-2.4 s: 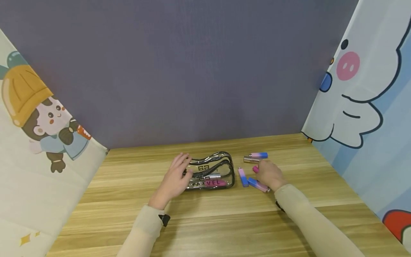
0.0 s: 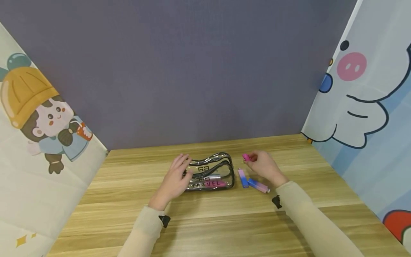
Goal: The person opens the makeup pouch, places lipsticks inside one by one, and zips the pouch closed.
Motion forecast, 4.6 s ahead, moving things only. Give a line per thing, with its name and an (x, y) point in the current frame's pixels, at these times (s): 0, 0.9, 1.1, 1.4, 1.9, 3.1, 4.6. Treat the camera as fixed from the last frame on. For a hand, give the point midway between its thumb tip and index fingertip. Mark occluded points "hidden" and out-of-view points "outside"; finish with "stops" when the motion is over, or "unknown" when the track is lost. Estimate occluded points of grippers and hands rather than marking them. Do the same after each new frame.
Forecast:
hot pink lipstick: (247, 158) (243, 151) (241, 150) (239, 149) (235, 148) (223, 149) (215, 155)
right hand: (249, 161) (245, 155) (243, 154) (241, 152) (236, 151) (224, 153) (216, 159)

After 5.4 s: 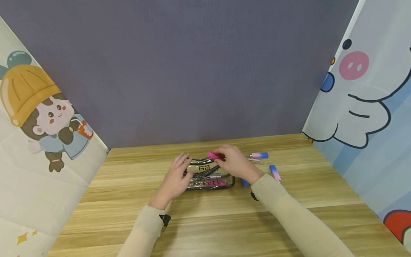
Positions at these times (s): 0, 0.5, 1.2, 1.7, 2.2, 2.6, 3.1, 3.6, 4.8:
hot pink lipstick: (213, 156) (213, 157) (212, 159) (219, 177) stops
right hand: (215, 159) (215, 160) (214, 161) (214, 161) (214, 159) (219, 157) (225, 154) (233, 151) (245, 152)

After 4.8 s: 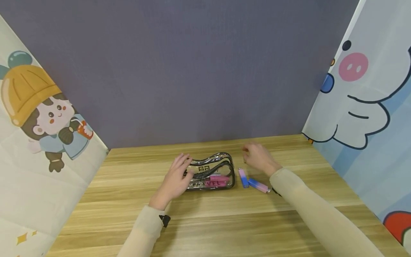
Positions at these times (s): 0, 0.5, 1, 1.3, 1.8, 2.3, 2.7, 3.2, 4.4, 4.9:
metallic rose-gold lipstick: (246, 161) (246, 161) (246, 161) (246, 161) (248, 160) (250, 165) (248, 165) (248, 163) (241, 155) (239, 153)
right hand: (245, 153) (248, 156) (249, 159) (250, 162) (252, 164) (253, 167) (251, 168) (248, 165) (241, 159) (238, 156)

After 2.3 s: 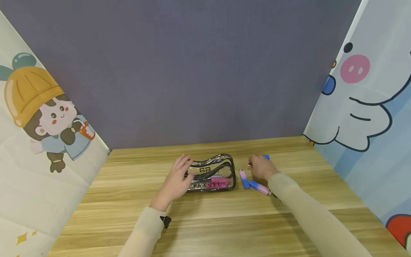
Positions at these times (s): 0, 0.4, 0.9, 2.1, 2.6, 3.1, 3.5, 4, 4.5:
metallic rose-gold lipstick: (250, 166) (249, 166) (248, 164) (242, 156) (240, 153) (238, 151) (237, 148) (236, 147) (232, 145)
right hand: (254, 169) (252, 169) (249, 167) (242, 160) (239, 158) (237, 156) (235, 152) (233, 150) (229, 149)

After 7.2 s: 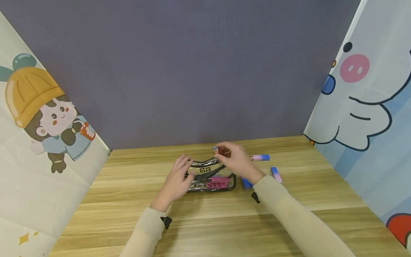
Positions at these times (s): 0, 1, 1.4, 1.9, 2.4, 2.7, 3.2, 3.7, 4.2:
metallic rose-gold lipstick: (219, 150) (213, 159) (212, 160) (216, 167) (219, 175) stops
right hand: (216, 153) (211, 162) (211, 163) (212, 163) (217, 159) (222, 156) (233, 153) (242, 159) (247, 167)

